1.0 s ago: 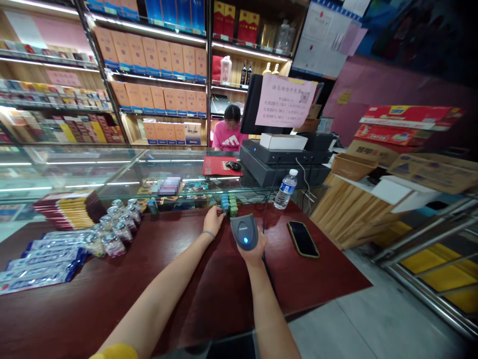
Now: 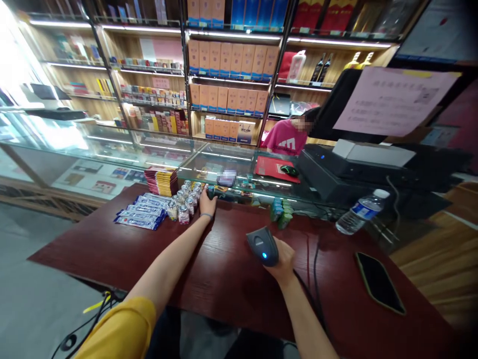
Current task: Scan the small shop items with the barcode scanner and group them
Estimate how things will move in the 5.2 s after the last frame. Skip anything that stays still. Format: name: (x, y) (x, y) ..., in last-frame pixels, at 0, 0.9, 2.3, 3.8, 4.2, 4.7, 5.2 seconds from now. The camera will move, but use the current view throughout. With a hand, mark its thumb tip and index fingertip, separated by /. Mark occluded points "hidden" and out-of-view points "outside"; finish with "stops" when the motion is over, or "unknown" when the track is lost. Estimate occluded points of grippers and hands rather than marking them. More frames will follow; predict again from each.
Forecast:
gray handheld barcode scanner: (263, 246) (241, 248) (273, 242) (262, 243) (237, 256) stops
small blue gum pack: (213, 197) (216, 209) (255, 212) (276, 218) stops
small pink candy bottle: (184, 215) (184, 215) (184, 215) (184, 215) (184, 215) (186, 216) (195, 222)
right hand: (263, 250)/(265, 237) (251, 254)/(247, 239) (273, 246)/(278, 235) (257, 244)/(265, 235) (245, 256)/(241, 247) (243, 257)/(241, 247) (241, 260)/(239, 245)

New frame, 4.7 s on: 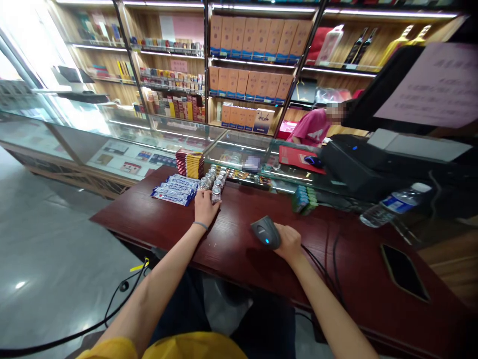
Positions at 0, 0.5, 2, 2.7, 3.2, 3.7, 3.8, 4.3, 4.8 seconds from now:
gray handheld barcode scanner: (266, 233) (265, 235) (301, 223) (304, 222) (297, 224) (283, 229) (283, 230) (279, 230) (267, 235)
small pink candy bottle: (216, 195) (227, 200) (276, 190) (290, 191) stops
small pink candy bottle: (216, 189) (216, 189) (216, 189) (216, 189) (216, 189) (217, 188) (218, 188) (220, 189) (233, 196)
left hand: (219, 202)/(214, 194) (223, 200)/(227, 195) (281, 195)/(275, 189) (290, 196)/(290, 190) (268, 201)/(267, 189) (221, 190)/(216, 180) (222, 192)/(217, 178) (225, 196)/(221, 183) (232, 197)/(231, 187)
right hand: (272, 235)/(270, 226) (270, 237)/(269, 223) (300, 225)/(306, 217) (304, 224)/(307, 218) (296, 225)/(301, 216) (288, 230)/(287, 221) (287, 230)/(285, 222) (285, 231)/(282, 223) (275, 236)/(271, 224)

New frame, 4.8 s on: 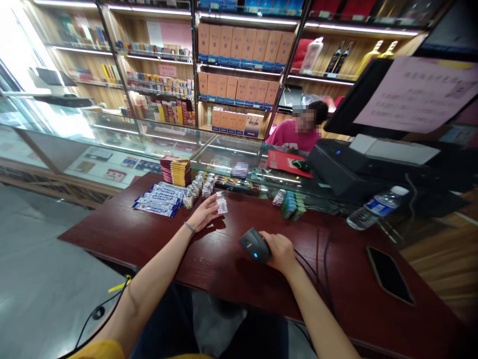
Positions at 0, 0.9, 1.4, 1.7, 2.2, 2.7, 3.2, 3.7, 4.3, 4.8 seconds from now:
gray handheld barcode scanner: (255, 246) (282, 235) (293, 233) (293, 232) (293, 233) (287, 233) (271, 236) (269, 237) (258, 242) (261, 241)
small pink candy bottle: (221, 204) (249, 203) (276, 204) stops
small pink candy bottle: (207, 189) (207, 189) (207, 189) (207, 189) (207, 189) (207, 189) (207, 191) (210, 189) (222, 196) (222, 196)
left hand: (219, 206)/(219, 196) (254, 210)/(246, 202) (278, 211)/(273, 205) (279, 209)/(276, 202) (277, 209)/(277, 202) (256, 206)/(255, 197) (210, 196)/(205, 186) (213, 195)/(208, 183) (220, 195)/(220, 189) (219, 196)/(219, 189)
right hand: (263, 247)/(259, 234) (283, 236)/(287, 226) (291, 233)/(297, 225) (292, 233)/(297, 224) (291, 234)/(296, 224) (287, 234)/(291, 224) (274, 238)/(275, 227) (274, 238)/(273, 228) (267, 243)/(263, 230) (269, 242)/(266, 230)

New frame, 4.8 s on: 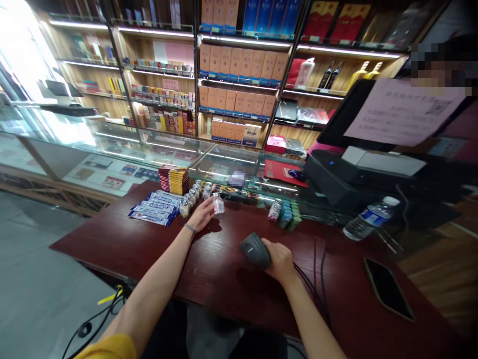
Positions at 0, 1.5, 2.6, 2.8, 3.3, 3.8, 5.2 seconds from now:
gray handheld barcode scanner: (255, 251) (295, 242) (254, 247) (252, 250) (255, 237) (251, 237) (296, 245)
small pink candy bottle: (218, 204) (274, 218) stops
small pink candy bottle: (207, 191) (207, 191) (207, 194) (207, 193) (209, 192) (220, 198) (273, 224)
left hand: (215, 205)/(215, 197) (279, 226)/(274, 213) (213, 201)/(203, 188) (213, 200)/(203, 187) (211, 199)/(206, 190) (217, 199)/(217, 194) (275, 231)/(270, 226)
right hand: (264, 253)/(261, 240) (291, 243)/(299, 236) (260, 248)/(257, 240) (259, 248)/(256, 242) (261, 239)/(258, 231) (258, 240)/(255, 230) (295, 249)/(298, 238)

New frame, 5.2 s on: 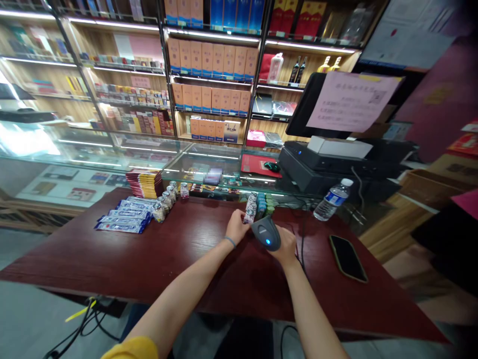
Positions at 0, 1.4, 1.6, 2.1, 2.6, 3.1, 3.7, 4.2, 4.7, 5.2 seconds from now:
gray handheld barcode scanner: (266, 233) (223, 233) (221, 233) (221, 234) (223, 235) (215, 244) (221, 242) (248, 240) (277, 242) (263, 240)
small pink candy bottle: (184, 191) (184, 191) (185, 190) (189, 190) (190, 201) (181, 205) (185, 203) (219, 213) (250, 227) (249, 229)
left hand: (251, 223)/(246, 218) (193, 196)/(181, 184) (191, 194)/(181, 185) (191, 194)/(186, 188) (187, 202)/(188, 198) (182, 210)/(181, 207) (180, 203)/(183, 202) (221, 217)/(217, 211) (252, 234)/(250, 226) (244, 232)/(237, 218)
right hand: (266, 237)/(268, 227) (228, 235)/(225, 226) (227, 235)/(225, 225) (224, 236)/(223, 228) (226, 238)/(227, 225) (222, 244)/(220, 237) (226, 243)/(224, 233) (251, 244)/(251, 232) (278, 246)/(280, 235) (267, 245)/(266, 233)

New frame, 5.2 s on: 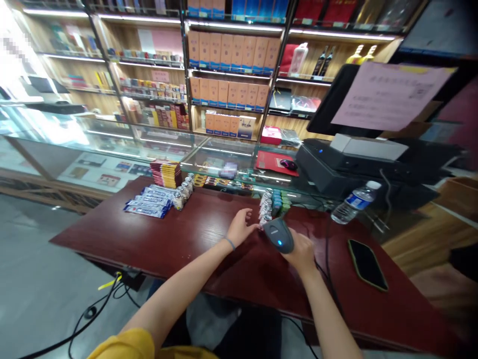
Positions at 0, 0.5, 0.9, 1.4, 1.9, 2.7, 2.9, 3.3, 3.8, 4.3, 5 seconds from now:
gray handheld barcode scanner: (278, 235) (230, 225) (229, 233) (227, 235) (226, 242) (283, 230) (292, 232) (291, 230) (289, 231) (263, 224) (229, 234)
small yellow candy bottle: (178, 201) (178, 201) (176, 197) (188, 200) (190, 201) (233, 196) (246, 194) (259, 192) stops
left hand: (258, 226)/(252, 212) (183, 197)/(167, 188) (183, 206)/(175, 192) (184, 202)/(185, 194) (188, 202)/(189, 193) (235, 197)/(233, 192) (250, 198)/(246, 192) (259, 197)/(257, 193) (258, 201)/(255, 192) (216, 197)/(214, 191) (185, 198)/(177, 187)
right hand: (281, 240)/(281, 229) (237, 230)/(236, 220) (235, 234)/(233, 225) (234, 235)/(232, 223) (231, 241)/(229, 234) (281, 232)/(285, 222) (290, 235)/(295, 223) (289, 231)/(293, 222) (288, 231)/(292, 223) (262, 227)/(266, 218) (235, 232)/(233, 224)

